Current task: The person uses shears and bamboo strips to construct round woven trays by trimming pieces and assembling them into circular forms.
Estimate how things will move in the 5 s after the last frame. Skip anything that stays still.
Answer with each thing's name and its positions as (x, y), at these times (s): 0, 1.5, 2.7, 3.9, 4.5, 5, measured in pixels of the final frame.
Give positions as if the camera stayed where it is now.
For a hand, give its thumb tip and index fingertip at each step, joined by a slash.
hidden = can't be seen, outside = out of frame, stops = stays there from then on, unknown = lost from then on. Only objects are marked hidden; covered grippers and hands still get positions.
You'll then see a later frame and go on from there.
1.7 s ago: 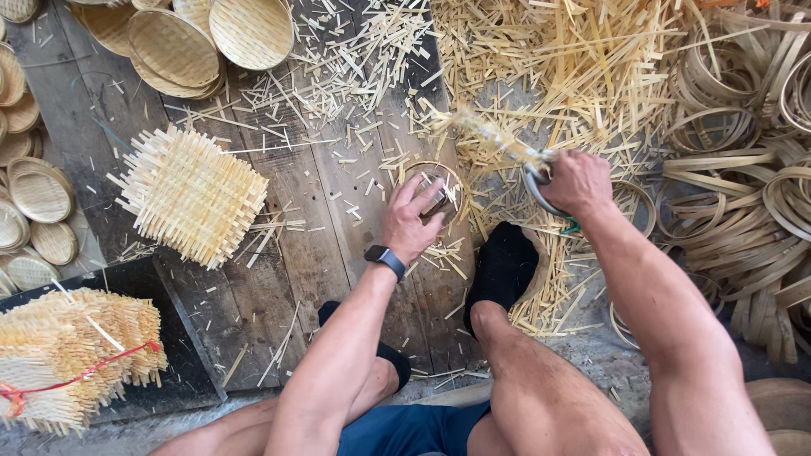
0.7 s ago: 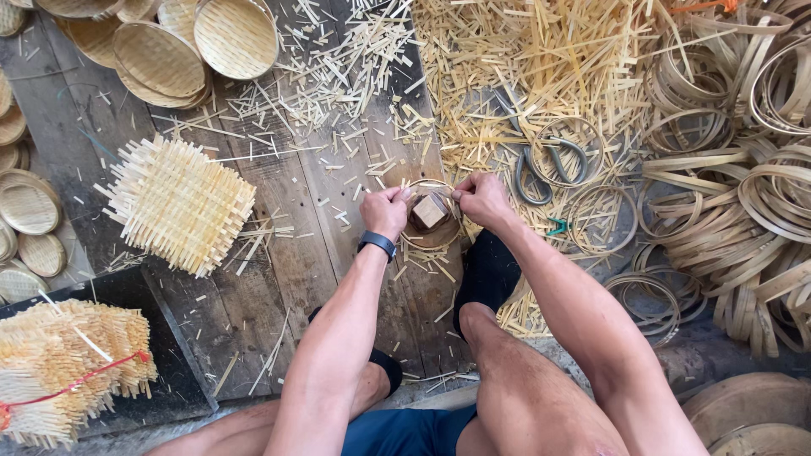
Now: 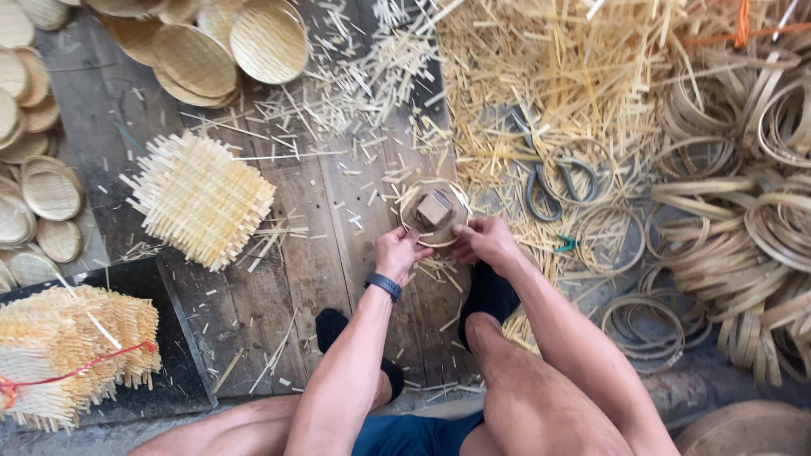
round wooden mold with block handle: (435, 209) (412, 218) (409, 207) hidden hidden hidden
round woven bamboo tray: (435, 213) (279, 54) stops
woven bamboo mat: (200, 199) (200, 199) (224, 152) (406, 195) (421, 198) (421, 198)
left hand: (417, 227)/(424, 227) (390, 210)/(380, 193) (279, 181)/(291, 190) (385, 205)/(380, 197) (367, 202)/(329, 185) (501, 309)/(500, 287)
right hand: (456, 225)/(459, 235) (434, 220)/(432, 225) (468, 210)/(453, 218) (448, 199)/(452, 191) (605, 195)/(608, 189) (556, 291)/(544, 267)

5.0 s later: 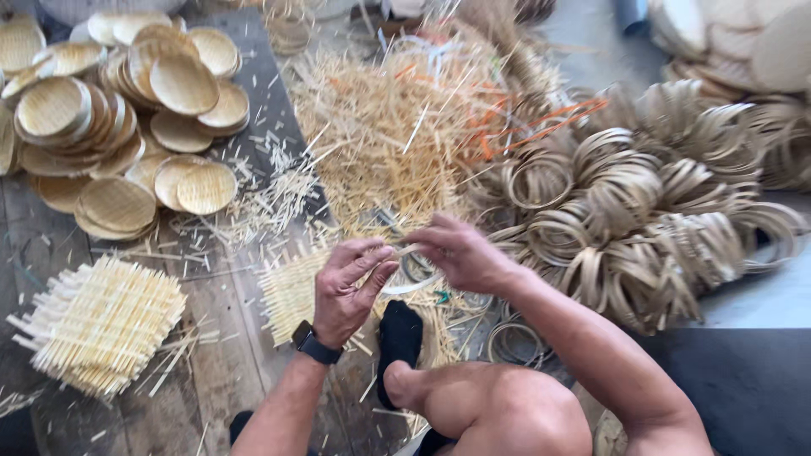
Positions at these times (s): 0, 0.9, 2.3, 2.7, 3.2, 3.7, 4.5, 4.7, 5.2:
woven bamboo mat: (298, 294) (298, 294) (298, 294) (298, 294) (298, 294) (298, 294) (298, 294) (298, 294) (339, 246)
bamboo strip ring: (403, 269) (352, 314) (325, 269) (324, 274) (327, 254) stops
left hand: (390, 271)/(385, 253) (262, 246)/(303, 282) (294, 240)/(296, 259) (282, 241)/(286, 259) (294, 265)/(293, 253) (297, 265)/(298, 251) (305, 263)/(299, 259) (302, 261)/(296, 257) (328, 233)/(326, 223)
right hand: (421, 255)/(410, 241) (304, 278)/(301, 271) (337, 225)/(349, 248) (345, 224)/(343, 244) (348, 243)/(351, 234) (351, 241)/(352, 232) (355, 241)/(356, 233) (354, 242)/(355, 234) (334, 277)/(340, 293)

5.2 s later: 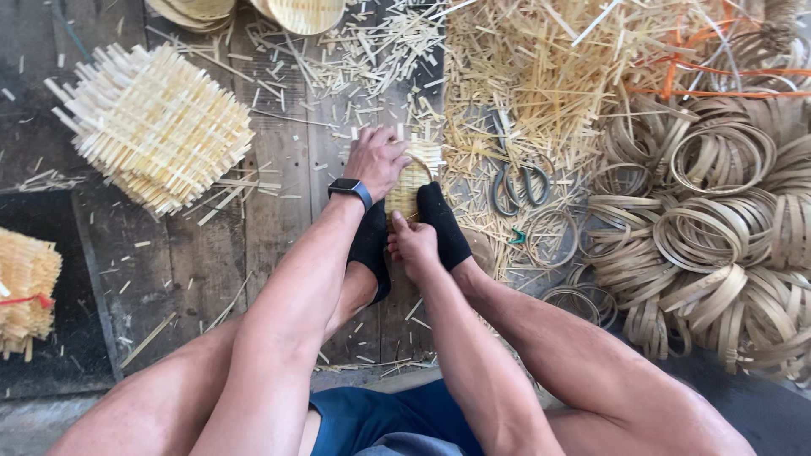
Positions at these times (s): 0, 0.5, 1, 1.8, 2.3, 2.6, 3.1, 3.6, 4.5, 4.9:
large metal shears: (512, 168) (512, 168) (512, 168) (512, 168) (512, 168) (501, 180) (472, 190) (473, 185) (465, 184) (462, 181)
round wooden mold with block handle: hidden hidden hidden (396, 213) (415, 178) (413, 173) (416, 177) (419, 182) (416, 189) (407, 184)
woven bamboo mat: (405, 177) (408, 178) (401, 188) (408, 216) (434, 169) (427, 162) (428, 166) (432, 174) (429, 180) (422, 176)
bamboo strip ring: (399, 185) (402, 184) (399, 194) (396, 213) (417, 177) (415, 172) (418, 175) (421, 181) (419, 187) (411, 182)
left hand: (406, 162)/(407, 149) (407, 147)/(399, 150) (396, 152)/(394, 156) (379, 249)/(385, 237) (422, 195)/(411, 158) (415, 192)/(419, 153) (420, 198)/(422, 163) (410, 200)/(431, 169) (414, 206)/(422, 172) (424, 199)/(419, 172)
right hand: (392, 212)/(391, 231) (417, 198)/(412, 217) (420, 171)/(433, 184) (504, 228)/(510, 221) (518, 210)/(534, 198) (498, 212)/(512, 198) (471, 214)/(492, 202) (477, 198)/(497, 190) (468, 201)/(492, 186) (468, 200)/(491, 182)

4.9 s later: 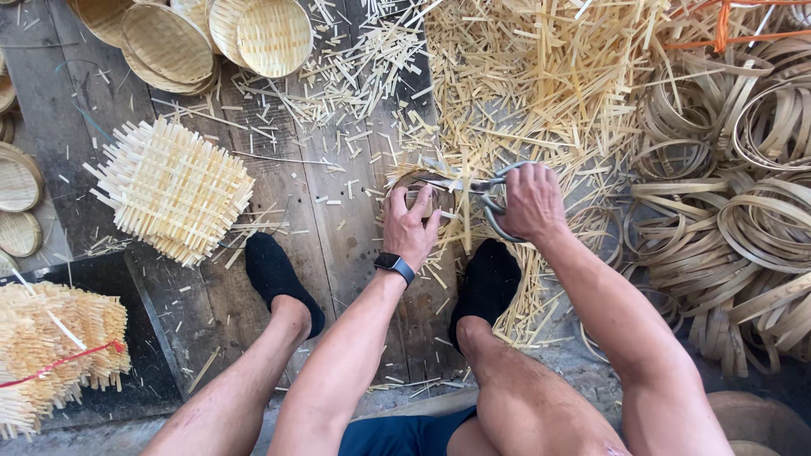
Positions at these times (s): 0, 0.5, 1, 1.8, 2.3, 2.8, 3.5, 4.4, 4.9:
large metal shears: (479, 187) (479, 188) (475, 189) (476, 192) (476, 189) (515, 170) (540, 159) stops
round wooden mold with block handle: (421, 198) (425, 201) (422, 201) (422, 203) (425, 204) (422, 203) (427, 221) (412, 210) (412, 218)
woven bamboo mat: (419, 198) (422, 201) (421, 200) (422, 203) (425, 204) (422, 202) (425, 219) (411, 215) (411, 220)
bamboo strip ring: (421, 198) (425, 201) (423, 201) (422, 203) (425, 204) (422, 202) (425, 219) (411, 215) (411, 220)
left hand: (438, 213)/(428, 186) (433, 218)/(427, 186) (435, 219)/(435, 186) (422, 225)/(429, 186) (430, 228)/(444, 199) (421, 227)/(441, 202) (408, 194)/(404, 189) (377, 199)/(386, 203) (397, 237)/(405, 236)
right hand: (494, 204)/(520, 179) (500, 212)/(520, 177) (497, 199)/(518, 185) (482, 206)/(515, 179) (488, 209)/(516, 182) (527, 190)/(555, 184) (452, 207)/(456, 211) (455, 209)/(454, 211) (439, 224)/(440, 229)

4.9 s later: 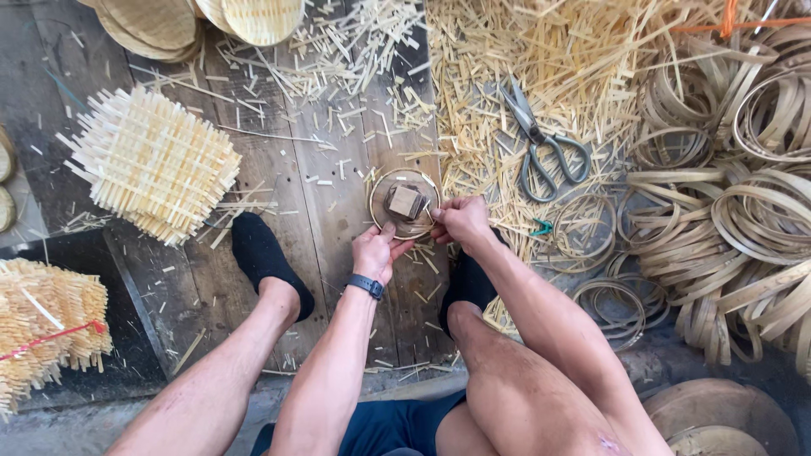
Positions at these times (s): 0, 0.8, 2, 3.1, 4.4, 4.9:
round wooden mold with block handle: (405, 203) (430, 217) (390, 204) hidden hidden hidden
woven bamboo mat: (404, 205) (381, 211) outside stops
bamboo strip ring: (404, 205) (381, 211) outside stops
woven bamboo mat: (152, 160) (152, 160) (151, 166) (389, 209) (382, 205) (382, 205)
left hand: (390, 222)/(398, 221) (364, 184)/(372, 196) (212, 198)/(162, 169) (394, 267)/(401, 251) (419, 240)/(436, 234) (422, 360)/(436, 350)
right hand: (433, 209)/(434, 214) (447, 215)/(442, 206) (421, 218)/(420, 221) (431, 206)/(431, 198) (574, 250)/(587, 253) (666, 266)/(668, 256)

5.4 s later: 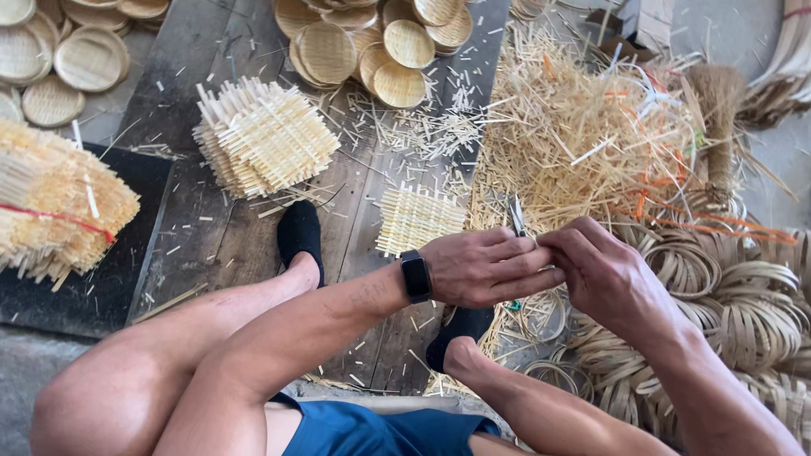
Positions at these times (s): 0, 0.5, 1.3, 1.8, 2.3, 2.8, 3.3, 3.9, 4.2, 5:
bamboo strip ring: (545, 260) (471, 293) (454, 223) (434, 218) (411, 224) (410, 228) (410, 229) (411, 232) (410, 233) (413, 226)
left hand: (520, 285)/(560, 271) (460, 164)/(455, 230) (424, 184)/(430, 196) (423, 191)/(417, 197) (390, 205)/(386, 197) (386, 221)/(383, 214) (385, 221)/(383, 213) (390, 214)/(382, 213) (392, 214)/(392, 212) (430, 202)/(420, 208)
right hand: (551, 259)/(544, 237) (482, 236)/(486, 235) (500, 193)/(487, 209) (460, 190)/(473, 224) (437, 221)/(437, 218) (437, 228)/(439, 228) (435, 231)/(440, 230) (436, 232)/(441, 231) (435, 233)/(441, 232) (440, 230)/(438, 239)

